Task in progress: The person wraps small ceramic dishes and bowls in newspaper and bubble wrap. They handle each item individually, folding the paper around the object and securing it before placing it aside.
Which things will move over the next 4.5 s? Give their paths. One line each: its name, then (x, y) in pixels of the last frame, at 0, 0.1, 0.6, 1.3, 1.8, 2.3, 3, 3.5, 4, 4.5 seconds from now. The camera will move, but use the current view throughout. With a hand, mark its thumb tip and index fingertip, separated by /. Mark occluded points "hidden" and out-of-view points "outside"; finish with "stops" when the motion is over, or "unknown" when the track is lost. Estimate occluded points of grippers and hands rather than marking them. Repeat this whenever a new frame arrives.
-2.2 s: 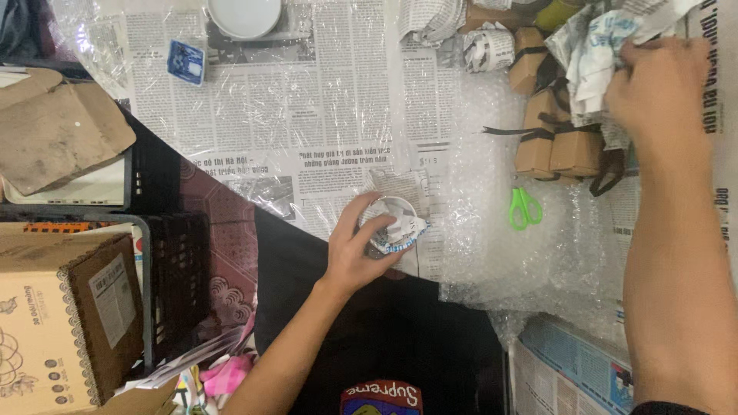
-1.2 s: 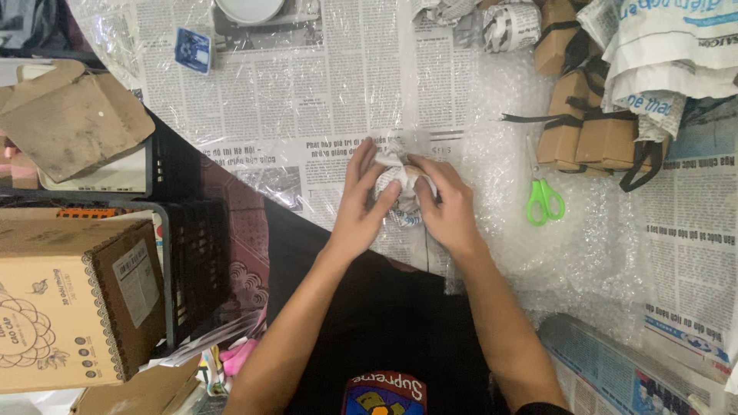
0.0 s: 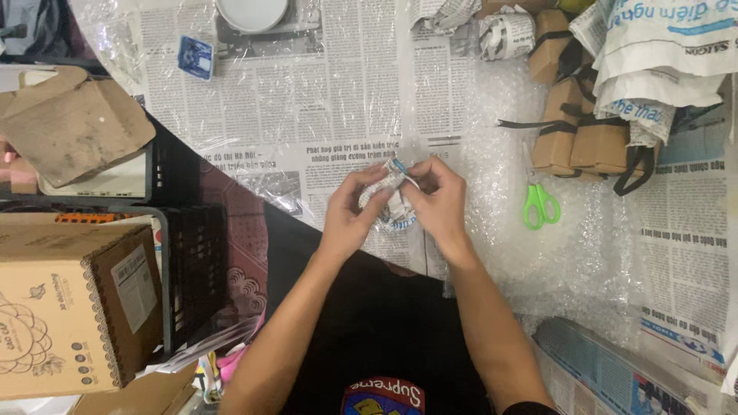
small newspaper-wrapped cup: (392, 198) (392, 199) (392, 197) (387, 203) (340, 219) (323, 213) (396, 190) (398, 168) (394, 165) (413, 177)
large newspaper sheet with blue headlines: (666, 46) (666, 46) (666, 46) (697, 88) (461, 70) (401, 70) (426, 101) (436, 92) (431, 78) (396, 108)
left hand: (388, 192)/(386, 171) (386, 193)/(384, 163) (373, 185)/(391, 163) (365, 189)/(376, 168) (325, 208)/(323, 185) (304, 197)/(304, 174) (386, 174)/(414, 155) (378, 156)/(395, 129) (372, 160)/(378, 132) (345, 214)/(349, 167)
right hand: (406, 180)/(412, 175) (404, 180)/(410, 174) (566, 111)/(611, 83) outside (437, 149)/(396, 132) (410, 186)/(426, 133) (485, 139)/(540, 97) (478, 151)/(518, 118) (384, 207)/(391, 161) (388, 198)/(410, 183)

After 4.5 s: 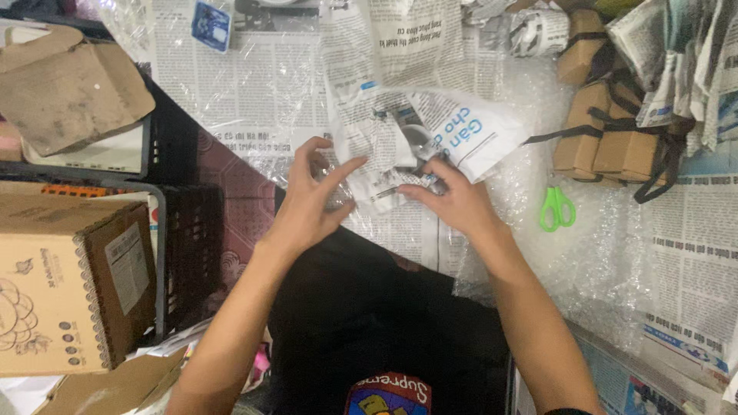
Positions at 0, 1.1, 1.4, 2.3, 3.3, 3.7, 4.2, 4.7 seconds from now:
small newspaper-wrapped cup: (427, 175) (426, 195) (408, 187) (392, 187) (398, 200) (397, 196) hidden hidden
large newspaper sheet with blue headlines: (415, 104) (436, 94) (449, 102) (427, 133) (408, 131) (400, 111) (411, 128) (405, 119)
left hand: (355, 209)/(364, 162) (399, 181)/(387, 122) (378, 181)/(390, 145) (368, 187)/(369, 161) (417, 249)/(380, 188) (400, 216)/(385, 196) (387, 241)/(390, 187) (397, 240)/(397, 202)
right hand: (400, 196)/(423, 181) (411, 215)/(430, 155) (411, 215)/(421, 162) (402, 259)/(425, 243) (440, 192)/(494, 142) (462, 170)/(456, 159) (413, 219)/(407, 198) (399, 198)/(409, 157)

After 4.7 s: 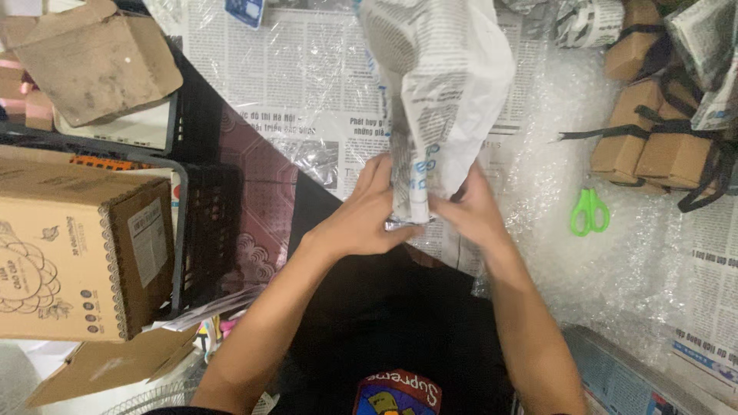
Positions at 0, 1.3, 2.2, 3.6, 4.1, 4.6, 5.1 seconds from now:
small newspaper-wrapped cup: hidden hidden (442, 240) (422, 240) (426, 250) stops
large newspaper sheet with blue headlines: (436, 110) (393, 159) (416, 148) (446, 172) (465, 197) (462, 199) (466, 206)
left hand: (417, 234)/(420, 196) (407, 201)/(406, 180) (420, 204)/(429, 191) (424, 269)/(428, 230) (436, 263)/(440, 235) (442, 263)/(441, 243) (443, 274)/(438, 250)
right hand: (423, 191)/(436, 150) (439, 183)/(454, 143) (424, 254)/(461, 193) (441, 270)/(428, 217) (445, 278)/(444, 220) (459, 243)/(469, 200) (557, 196)/(484, 168)

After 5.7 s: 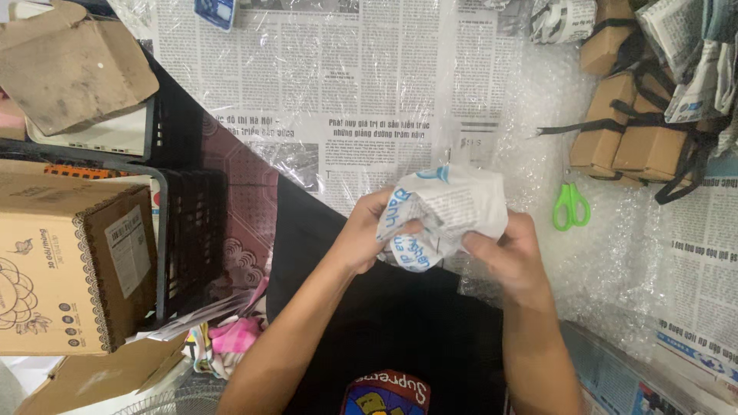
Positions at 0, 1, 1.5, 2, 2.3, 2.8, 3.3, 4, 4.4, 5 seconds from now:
small newspaper-wrapped cup: (421, 240) (456, 234) (433, 225) (429, 206) (430, 198) (419, 196) (418, 192) (417, 199) (421, 148) (555, 10)
large newspaper sheet with blue headlines: (441, 216) (456, 232) (433, 225) (429, 206) (430, 198) (419, 196) (418, 192) (417, 199) (421, 148) (555, 10)
left hand: (422, 224)/(427, 199) (476, 280)/(469, 197) (441, 221)/(456, 200) (422, 182)/(436, 168) (386, 169)/(437, 162) (390, 157)/(434, 144) (375, 158)/(416, 145) (366, 169)/(410, 145) (377, 108)/(420, 67) (392, 71)/(412, 47)
right hand: (468, 245)/(458, 212) (500, 243)/(484, 205) (493, 189)/(453, 191) (464, 186)/(459, 157) (465, 178)/(454, 159) (455, 189)/(441, 168) (457, 175)/(433, 154) (456, 177)/(423, 145) (467, 121)/(438, 93) (547, 22)/(514, 21)

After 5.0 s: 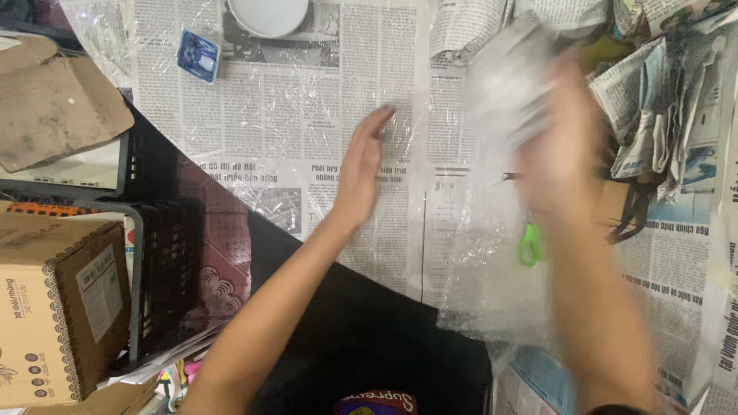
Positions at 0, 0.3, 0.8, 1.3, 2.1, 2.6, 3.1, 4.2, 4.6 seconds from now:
round blue and white ceramic bowl: (268, 12) (268, 12) (268, 12) (317, 73) (397, 170) (395, 209) (395, 209) (395, 209) (404, 202)
small newspaper piece: (628, 92) (628, 92) (628, 92) (628, 92) (676, 109) (679, 150) (466, 232) (396, 259) (333, 186)
left hand: (371, 138)/(388, 110) (389, 152)/(392, 135) (382, 153)/(387, 145) (297, 61)/(290, 20) (376, 207)/(389, 198) (403, 258)/(409, 238) (438, 256)/(439, 201) (344, 294)/(355, 226) (310, 225)/(306, 210)
right hand: (507, 98)/(478, 89) (552, 7)/outside outside unknown

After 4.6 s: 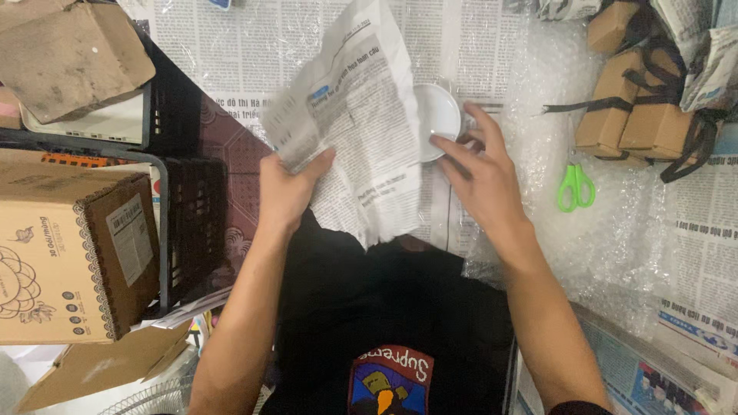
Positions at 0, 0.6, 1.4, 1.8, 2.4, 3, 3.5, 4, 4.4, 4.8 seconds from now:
round blue and white ceramic bowl: (431, 120) (501, 100) (418, 166) (419, 177) (397, 166) (400, 160) (411, 186) (428, 202) (428, 208) (449, 213)
small newspaper piece: (355, 127) (393, 120) (424, 171) (417, 186) (411, 181) (391, 160) (407, 177) (426, 197) (420, 197) (449, 204)
left hand: (331, 155)/(327, 143) (386, 165)/(370, 154) (350, 145)/(378, 159) (413, 194)/(411, 161) (394, 178)/(391, 151) (396, 174)/(398, 158) (418, 200)/(419, 185) (429, 221)/(425, 191) (423, 231)/(422, 205) (425, 244)/(418, 197)
right hand: (444, 166)/(439, 142) (526, 137)/(530, 121) (443, 154)/(433, 145) (431, 166)/(421, 153) (495, 172)/(469, 163) (426, 227)/(420, 203) (404, 232)/(417, 226) (421, 241)/(450, 178) (429, 236)/(438, 204) (460, 212)/(469, 190)

